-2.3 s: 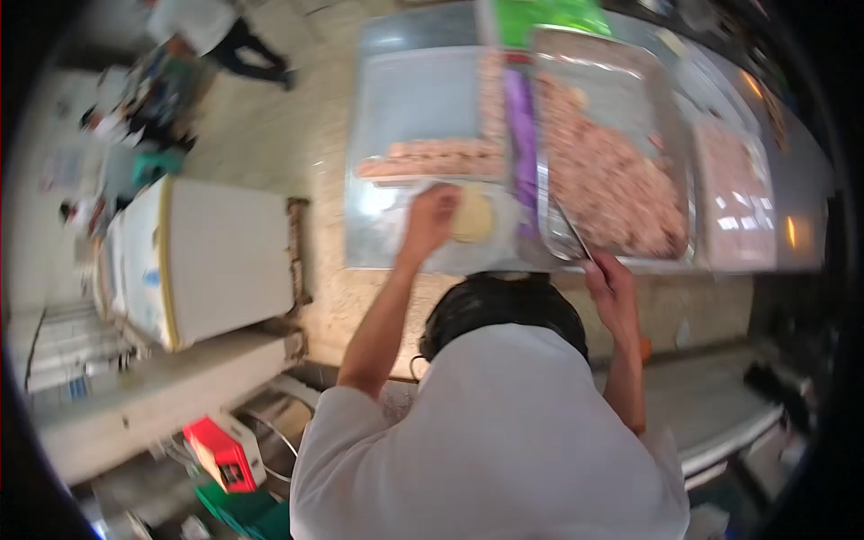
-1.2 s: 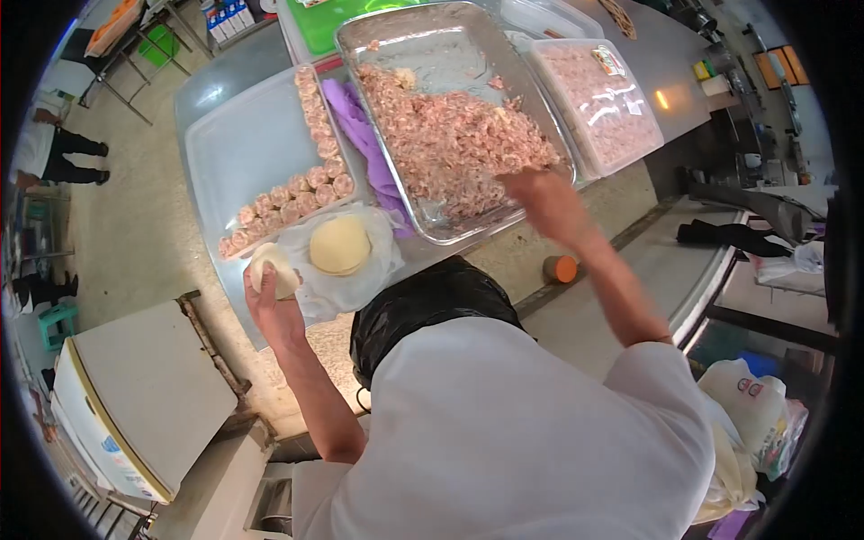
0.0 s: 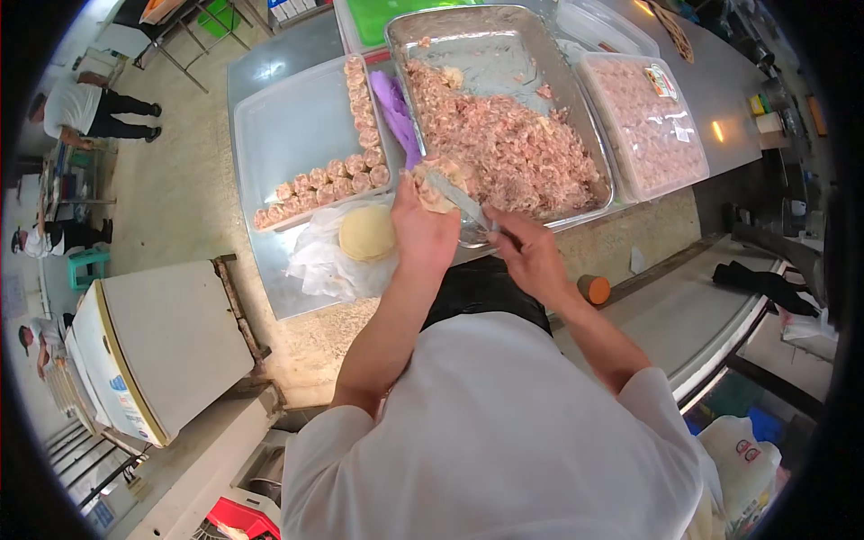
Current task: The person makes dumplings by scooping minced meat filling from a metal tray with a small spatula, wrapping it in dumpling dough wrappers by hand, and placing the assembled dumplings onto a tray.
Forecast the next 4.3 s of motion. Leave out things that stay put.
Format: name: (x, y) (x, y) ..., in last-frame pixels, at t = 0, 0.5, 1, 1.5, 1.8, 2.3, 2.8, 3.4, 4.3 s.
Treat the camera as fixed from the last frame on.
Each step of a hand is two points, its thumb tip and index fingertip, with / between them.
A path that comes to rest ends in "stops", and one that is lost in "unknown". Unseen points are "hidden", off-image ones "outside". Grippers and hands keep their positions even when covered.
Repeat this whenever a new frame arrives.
small metal spatula: (466, 204) (473, 213) (466, 218) (549, 170) (470, 196) (494, 199) (517, 239) (525, 224) (524, 209)
dumpling wrapper with meat filling: (439, 186) (430, 184) (421, 179) (426, 179) (431, 187) (447, 185) (470, 246) (471, 221) (467, 219)
left hand: (412, 176)/(430, 157) (402, 174)/(425, 171) (397, 169)/(422, 163) (386, 162)/(411, 152) (394, 166)/(427, 154) (409, 164)/(426, 154) (494, 278)/(494, 245) (499, 239)/(487, 228) (500, 243)/(490, 213)
right hand: (497, 235)/(490, 212) (504, 234)/(497, 215) (500, 239)/(487, 227) (573, 195)/(565, 177) (509, 224)/(500, 202) (528, 220)/(524, 205) (543, 236)/(549, 231) (559, 223)/(564, 230) (557, 208)/(571, 221)

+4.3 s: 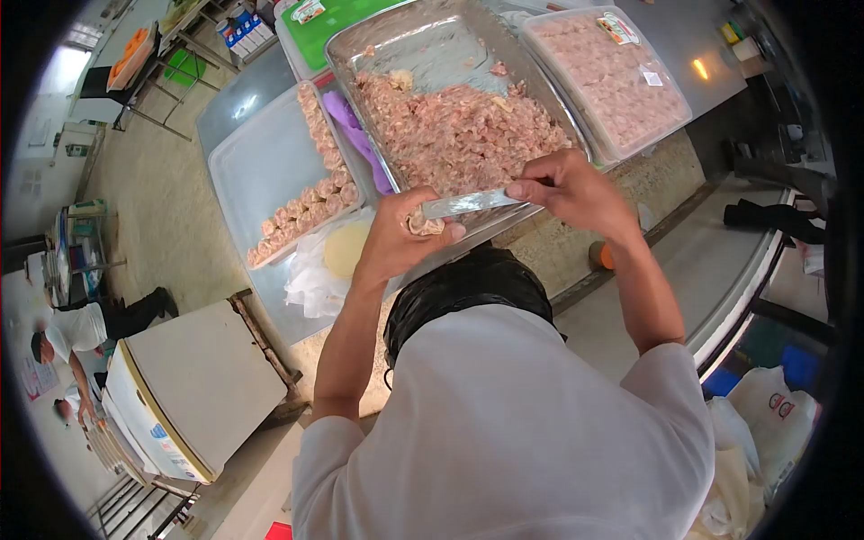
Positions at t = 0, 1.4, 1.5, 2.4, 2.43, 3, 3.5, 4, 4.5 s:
small metal spatula: (478, 201) (452, 238) (444, 241) (387, 248) (390, 242) (379, 246) (381, 281) (394, 282) (419, 246)
dumpling wrapper with meat filling: (424, 223) (402, 258) (394, 261) (337, 280) (334, 276) (294, 269) (252, 233) stops
left hand: (461, 240)/(446, 211) (437, 266)/(418, 249) (435, 265)/(418, 254) (368, 284)/(354, 268) (363, 283)/(348, 265) (299, 292)/(302, 257) (245, 242)/(252, 221) (250, 237)/(255, 213) (360, 252)/(358, 242)
right hand: (511, 192)/(532, 201) (482, 221)/(508, 223) (480, 223)/(505, 221) (405, 235)/(432, 234) (405, 232)/(432, 232) (399, 237)/(427, 244) (399, 274)/(422, 284) (411, 278)/(429, 289) (439, 269)/(438, 257)

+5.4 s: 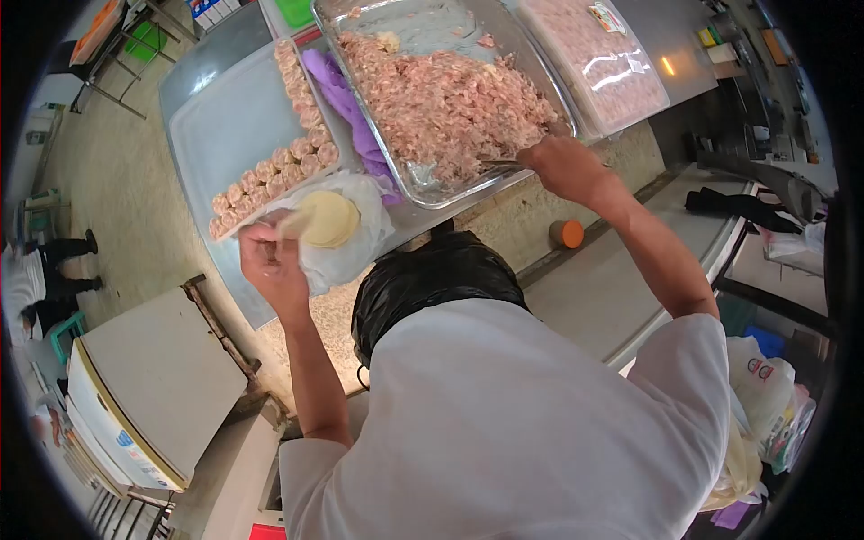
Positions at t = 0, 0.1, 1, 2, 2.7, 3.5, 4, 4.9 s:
small metal spatula: (502, 163) (498, 163) (454, 153) (513, 115) (449, 151) (440, 155) (493, 179) (494, 158)
dumpling wrapper with meat filling: (292, 223) (287, 231) (391, 138) (374, 141) (399, 123) (382, 132) (439, 195) (430, 175)
left hand: (290, 229)/(275, 211) (265, 228)/(263, 209) (354, 123)/(382, 103) (332, 126)/(362, 108) (365, 108)/(388, 108) (339, 122)/(372, 107) (466, 239)/(462, 186) (470, 201)/(450, 167)
right hand: (545, 165)/(534, 165) (536, 162)/(526, 162) (490, 175)/(479, 160) (527, 158)/(521, 142) (484, 181)/(476, 155) (473, 176)/(466, 154) (526, 161)/(533, 160) (533, 152)/(553, 159)

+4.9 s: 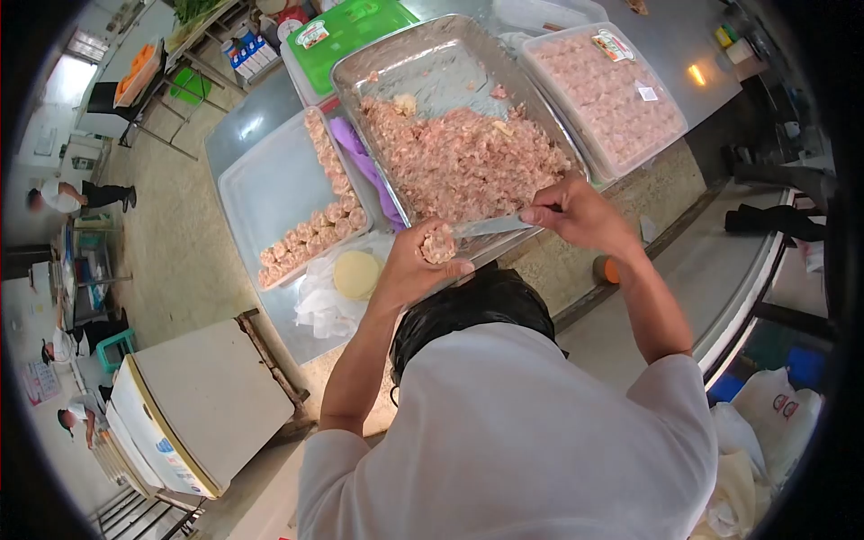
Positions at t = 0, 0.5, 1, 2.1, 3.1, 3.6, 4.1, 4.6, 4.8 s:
small metal spatula: (491, 225) (485, 227) (518, 190) (511, 143) (472, 235) (464, 256) (465, 251) (480, 238) (465, 255)
dumpling wrapper with meat filling: (436, 244) (437, 237) (433, 223) (428, 246) (416, 255) (426, 270) stops
left hand: (472, 267)/(455, 235) (458, 243)/(447, 234) (469, 249)/(451, 203) (459, 247)/(442, 244) (453, 263)/(437, 245) (460, 274)/(446, 266) (464, 279)/(453, 276) (466, 277)/(452, 251) (468, 276)/(456, 266)
right hand: (527, 217)/(549, 220) (511, 230)/(513, 248) (554, 195)/(565, 200) (530, 163)/(529, 160) (510, 223)/(531, 222) (499, 243)/(514, 240) (497, 240)/(514, 235) (515, 229)/(535, 235) (501, 241)/(514, 244)

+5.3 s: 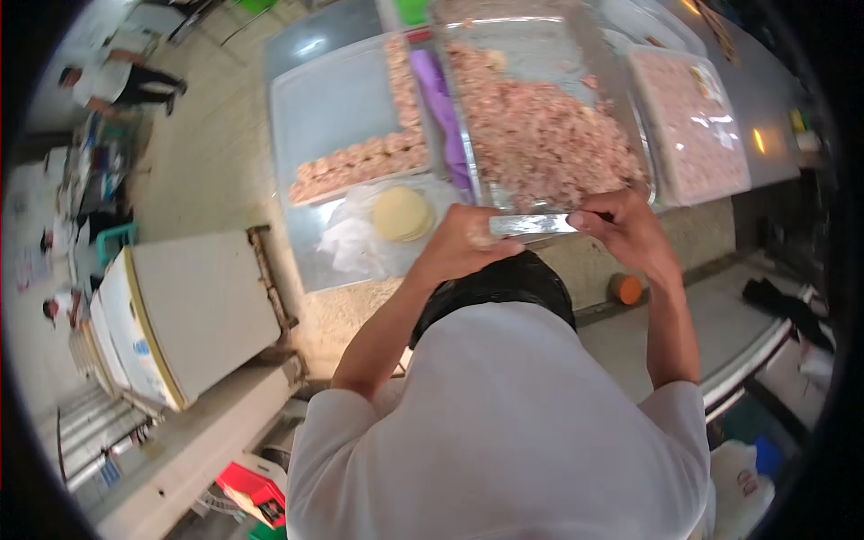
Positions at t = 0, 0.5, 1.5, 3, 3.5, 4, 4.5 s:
small metal spatula: (533, 224) (505, 221) (437, 224) (426, 268) (468, 229) (428, 204) (425, 188)
dumpling wrapper with meat filling: (479, 235) (447, 238) (384, 235) (284, 178) (309, 173) stops
dumpling wrapper with meat filling: hidden hidden hidden (401, 213) (401, 213) (411, 217) (335, 196)
left hand: (521, 247)/(504, 237) (488, 258)/(479, 236) (420, 255)/(415, 222) (283, 180)/(294, 159) (317, 165)/(322, 143) (403, 209)/(403, 203) (305, 192)/(319, 172)
right hand: (572, 219)/(585, 223) (543, 212)/(568, 221) (472, 220)/(496, 231) (453, 271)/(472, 284) (485, 256)/(489, 240) (441, 237)/(434, 237) (424, 216)/(427, 212)

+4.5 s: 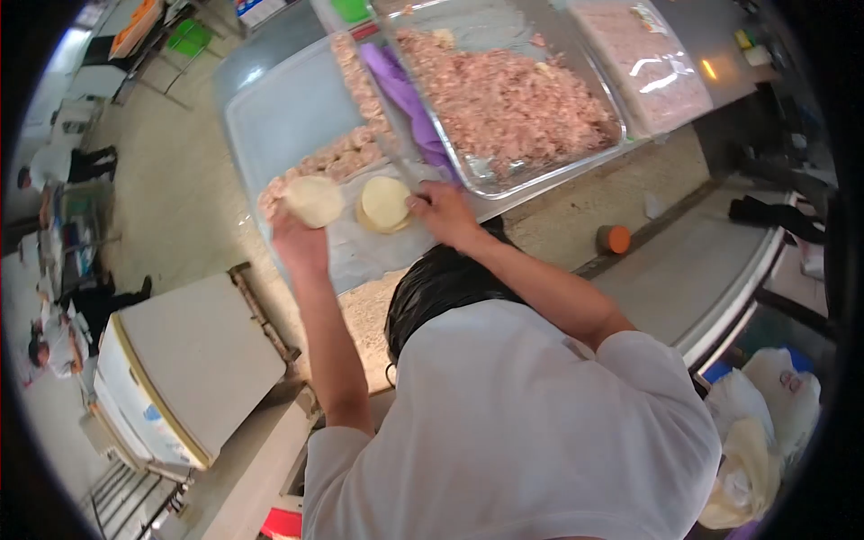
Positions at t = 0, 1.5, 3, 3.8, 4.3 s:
small metal spatula: (402, 173) (549, 156) (532, 169) (491, 162) (531, 183)
dumpling wrapper with meat filling: (313, 201) (433, 190) (427, 189) (444, 154) (492, 210)
left hand: (282, 202)/(292, 180) (420, 183)/(426, 159) (389, 188)/(411, 162) (406, 152)/(426, 129) (528, 231)/(518, 189)
right hand: (408, 200)/(409, 197) (570, 161)/(579, 167) (565, 171)/(557, 171) (533, 173)/(520, 157) (558, 165)/(563, 161)

